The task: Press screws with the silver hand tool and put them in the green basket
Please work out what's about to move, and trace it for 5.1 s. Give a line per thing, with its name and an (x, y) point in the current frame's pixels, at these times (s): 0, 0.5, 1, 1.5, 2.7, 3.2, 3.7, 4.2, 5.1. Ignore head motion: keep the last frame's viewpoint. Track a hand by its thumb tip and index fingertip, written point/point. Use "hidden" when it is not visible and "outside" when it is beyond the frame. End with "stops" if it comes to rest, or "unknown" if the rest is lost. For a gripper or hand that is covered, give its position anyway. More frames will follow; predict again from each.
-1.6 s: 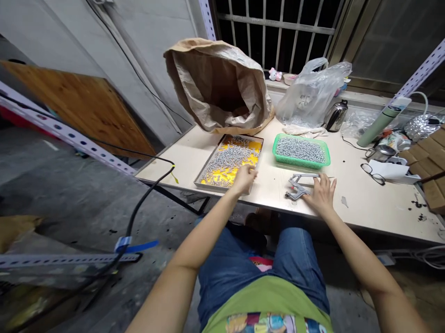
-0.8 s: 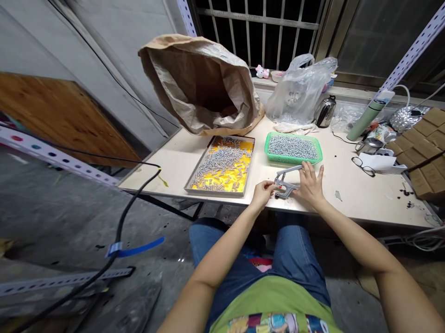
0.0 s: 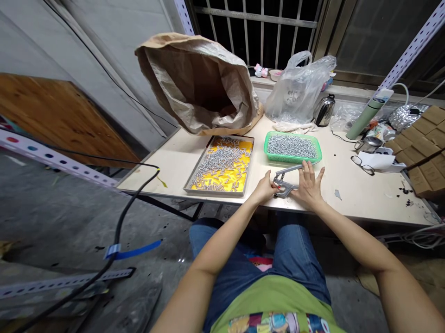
small silver screw: (276, 187) (276, 189) (278, 187) (289, 151) hidden hidden hidden hidden hidden
left hand: (280, 192)/(271, 169) (280, 192)/(269, 172) (284, 185)/(278, 191) (290, 153)/(288, 155) (274, 183)/(274, 186) (278, 189)/(278, 191) (279, 192)/(278, 194) (279, 194)/(279, 196) (275, 188)/(275, 190)
right hand: (287, 184)/(296, 167) (289, 185)/(295, 175) (289, 183)/(293, 177) (292, 183)/(301, 177) (288, 186)/(298, 174) (289, 185)/(300, 172) (289, 185)/(300, 171) (290, 185)/(299, 171) (290, 186)/(297, 178)

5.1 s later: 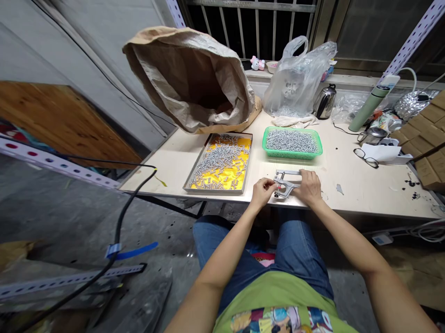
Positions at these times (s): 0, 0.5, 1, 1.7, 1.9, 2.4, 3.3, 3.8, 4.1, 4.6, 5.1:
silver hand press tool: (286, 185) (291, 181) (295, 175) (294, 179) stops
small silver screw: (277, 185) (285, 186) (289, 176) hidden hidden hidden hidden hidden hidden hidden hidden
small silver screw: hidden hidden hidden hidden hidden hidden (268, 173) (283, 182) stops
left hand: (275, 185)/(275, 187) (286, 185)/(282, 191) (289, 178)/(286, 181) (272, 143)/(273, 145) (234, 154)/(237, 154) (238, 163)/(238, 163) (268, 171)/(268, 170) (283, 185)/(277, 164) (283, 186)/(277, 164) (282, 188)/(278, 165) (277, 173)/(271, 170)
right hand: (290, 181)/(298, 174) (292, 178)/(301, 174) (295, 174)/(306, 167) (293, 178)/(306, 168) (293, 180)/(304, 169) (293, 180)/(303, 170) (292, 179)/(303, 164) (294, 179)/(304, 163) (293, 179)/(304, 163) (293, 179)/(302, 164) (293, 181)/(301, 178)

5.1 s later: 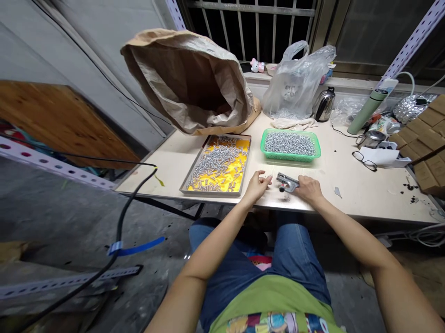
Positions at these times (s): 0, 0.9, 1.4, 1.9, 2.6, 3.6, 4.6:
silver hand press tool: (289, 183) (293, 180) (293, 180) (293, 180) (293, 180) (291, 182) (297, 176)
small silver screw: (282, 187) (286, 146) hidden hidden hidden hidden hidden
small silver screw: hidden hidden hidden hidden (285, 183) (283, 185) (293, 155)
left hand: (274, 176)/(268, 173) (288, 144)/(286, 143) (232, 160)/(235, 159) (240, 161)/(236, 161) (283, 185)/(274, 171) (279, 177)/(270, 169) (294, 154)/(294, 158)
right hand: (291, 183)/(299, 181) (295, 179)/(306, 172) (292, 180)/(304, 172) (293, 180)/(304, 173) (293, 180)/(305, 166) (295, 182)/(301, 179) (296, 177)/(311, 170)

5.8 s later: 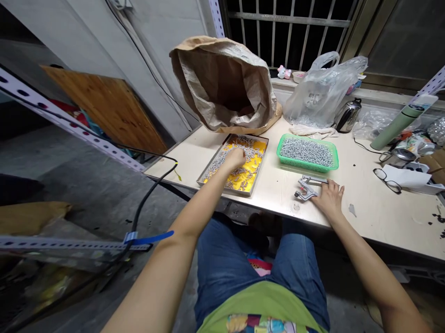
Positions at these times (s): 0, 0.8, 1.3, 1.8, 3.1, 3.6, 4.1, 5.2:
small silver screw: hidden hidden hidden (290, 185) (296, 192) (296, 193) hidden (300, 194)
left hand: (242, 160)/(245, 160) (244, 158)/(249, 156) (254, 160)/(257, 158) (292, 185)/(294, 182) (298, 195)/(295, 193) (298, 198)/(294, 196) unknown
right hand: (306, 190)/(319, 184) (305, 190)/(318, 183) (306, 191)/(318, 186) (306, 190)/(321, 177) (309, 188)/(322, 175) (309, 189)/(321, 174) (306, 190)/(319, 175) (309, 188)/(320, 184)

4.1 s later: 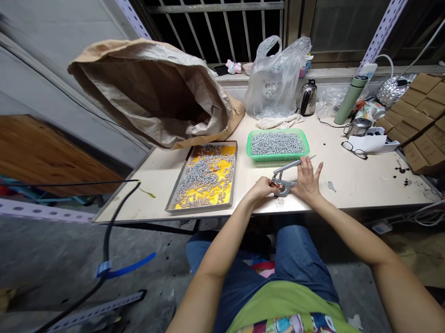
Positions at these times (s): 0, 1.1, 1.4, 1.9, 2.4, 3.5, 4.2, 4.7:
small silver screw: hidden (280, 186) (276, 152) hidden hidden hidden hidden hidden
right hand: (286, 180)/(294, 162) (288, 177)/(298, 170) (291, 176)/(301, 169) (286, 180)/(298, 172) (286, 181)/(298, 172) (290, 179)/(297, 164) (288, 183)/(295, 183) (290, 177)/(300, 169)

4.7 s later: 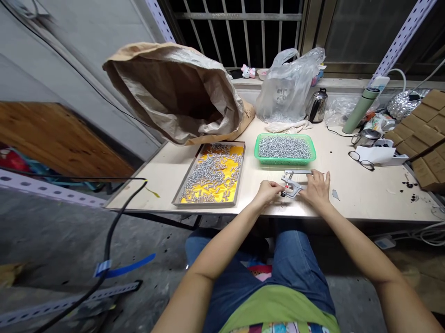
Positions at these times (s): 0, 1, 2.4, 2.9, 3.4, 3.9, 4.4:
silver hand press tool: (293, 185) (302, 185) stops
left hand: (287, 187)/(281, 191) (232, 155)/(231, 153) (229, 173)/(230, 176) stops

